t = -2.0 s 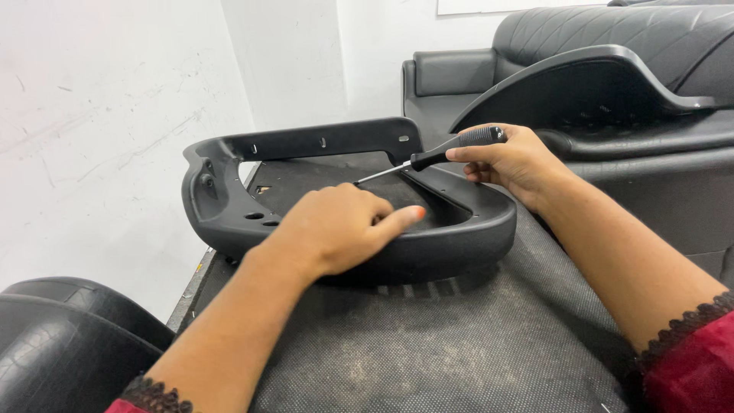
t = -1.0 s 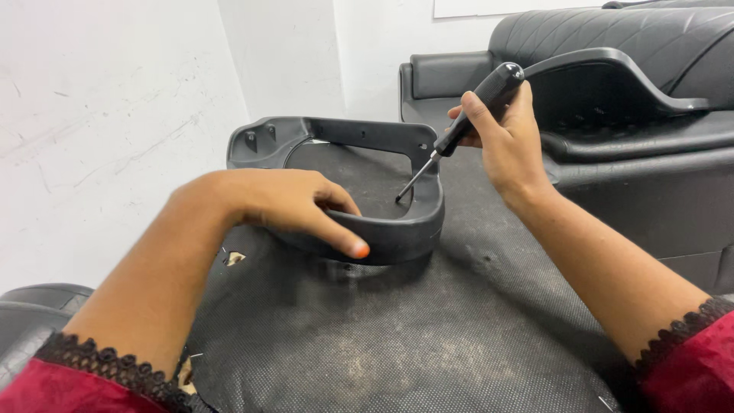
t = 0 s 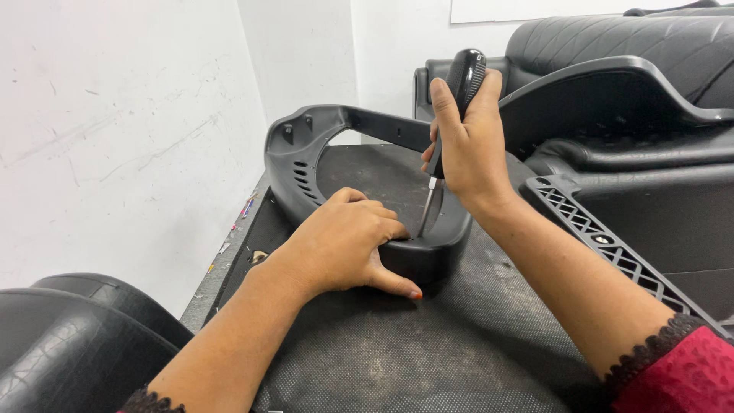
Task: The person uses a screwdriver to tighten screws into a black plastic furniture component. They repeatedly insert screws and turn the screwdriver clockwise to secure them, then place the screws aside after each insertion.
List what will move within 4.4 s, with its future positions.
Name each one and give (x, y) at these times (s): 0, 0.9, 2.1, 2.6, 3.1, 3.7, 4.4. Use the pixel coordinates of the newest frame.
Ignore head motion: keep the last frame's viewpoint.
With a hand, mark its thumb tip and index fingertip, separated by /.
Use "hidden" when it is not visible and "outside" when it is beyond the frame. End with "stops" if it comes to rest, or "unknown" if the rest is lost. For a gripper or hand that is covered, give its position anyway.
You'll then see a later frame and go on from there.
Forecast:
black plastic armrest frame: (419, 259) (441, 275) (391, 265) stops
black-handled screwdriver: (443, 147) (454, 157) (435, 126) (430, 123) (413, 114) (402, 122) (373, 114)
left hand: (415, 305)/(397, 241) (417, 320)/(420, 249) (341, 204)/(296, 183) (346, 204)/(307, 218) (351, 207)/(340, 212) (350, 215)/(338, 214) (346, 215)/(333, 214)
right hand: (435, 83)/(453, 91) (438, 92)/(459, 99) (461, 34)/(461, 55) (448, 30)/(455, 50) (399, 50)/(413, 47) (380, 104)/outside (345, 107)/outside

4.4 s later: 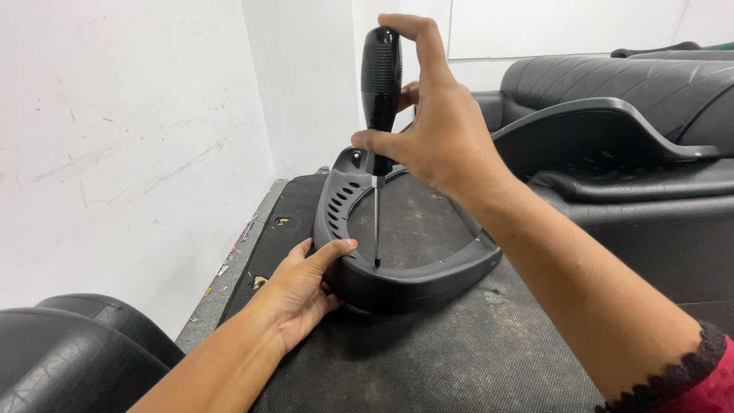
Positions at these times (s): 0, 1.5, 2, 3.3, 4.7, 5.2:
black-handled screwdriver: (380, 149) (407, 157) (409, 159) (400, 166) (401, 166) (409, 171)
left hand: (352, 241)/(338, 239) (354, 236)/(327, 243) (352, 237)/(328, 246) (359, 227)/(334, 194) (359, 239)/(360, 217) (359, 241)/(361, 218)
right hand: (354, 142)/(388, 23) (398, 130)/(446, 40) (403, 141)/(448, 46) (381, 135)/(422, 42) (382, 106)/(404, 57) (420, 111)/(418, 67)

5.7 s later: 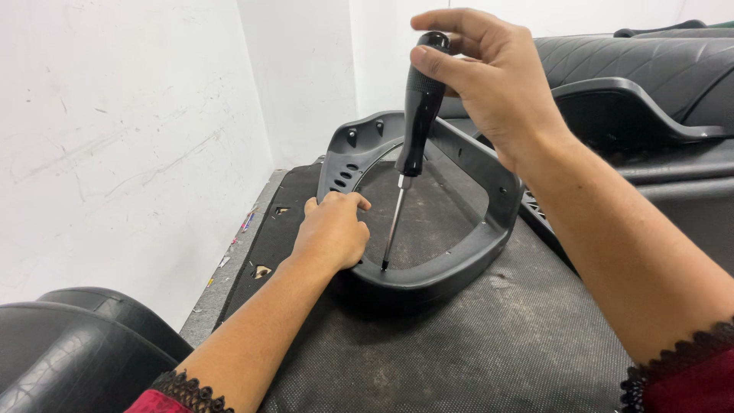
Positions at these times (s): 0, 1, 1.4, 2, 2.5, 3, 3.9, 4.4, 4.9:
black-handled screwdriver: (412, 151) (408, 152) (412, 152) (420, 156) (411, 154) (394, 151) (410, 156) stops
right hand: (418, 58)/(414, 31) (422, 35)/(402, 29) (427, 67)/(428, 30) (447, 67)/(451, 28) (408, 65)/(427, 44) (378, 64)/(395, 39) (408, 49)/(419, 38) (407, 50)/(416, 46) (437, 41)/(419, 30)

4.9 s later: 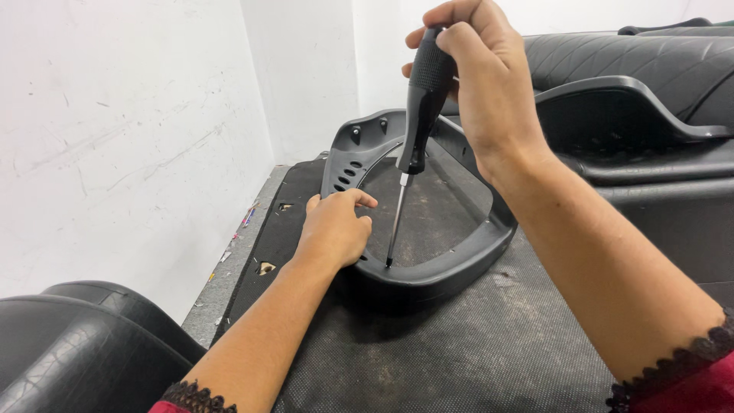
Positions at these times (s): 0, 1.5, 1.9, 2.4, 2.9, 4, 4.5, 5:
right hand: (446, 35)/(427, 23) (428, 32)/(422, 17) (420, 34)/(427, 25) (427, 23)/(435, 23) (413, 27)/(429, 30) (416, 33)/(414, 22) (408, 33)/(423, 27) (409, 44)/(424, 31)

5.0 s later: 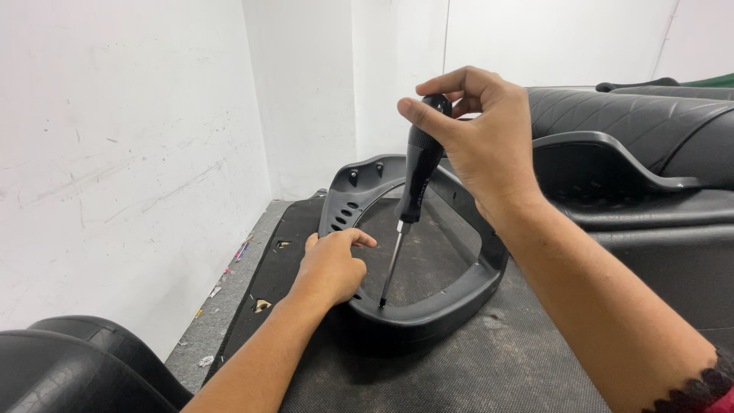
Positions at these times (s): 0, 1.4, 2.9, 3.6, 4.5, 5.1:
black-handled screwdriver: (412, 202) (397, 197) (399, 197) stops
right hand: (404, 107)/(418, 96) (400, 98)/(403, 90) (402, 116)/(404, 89) (416, 103)/(406, 93) (400, 109)/(414, 95) (402, 110)/(413, 97)

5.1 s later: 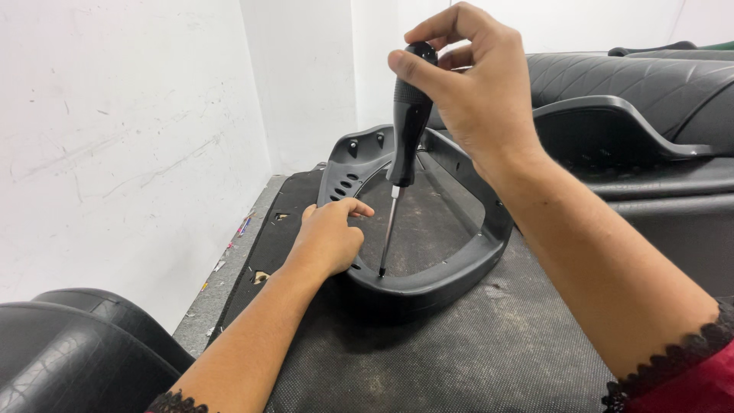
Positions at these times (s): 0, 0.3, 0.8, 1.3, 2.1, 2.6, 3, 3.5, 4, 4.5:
black-handled screwdriver: (404, 163) (398, 162) (405, 145) (408, 144) (404, 144) (409, 147) stops
left hand: (349, 237)/(368, 214) (349, 238)/(366, 214) (344, 229)/(327, 225) (369, 239)/(329, 252) (365, 247)/(317, 253) stops
right hand: (402, 67)/(414, 53) (416, 60)/(403, 47) (415, 67)/(418, 31) (418, 66)/(421, 26) (393, 79)/(414, 25) (399, 73)/(429, 32) (416, 60)/(427, 29) (429, 58)/(426, 33) (452, 55)/(444, 32) (441, 53)/(450, 26)

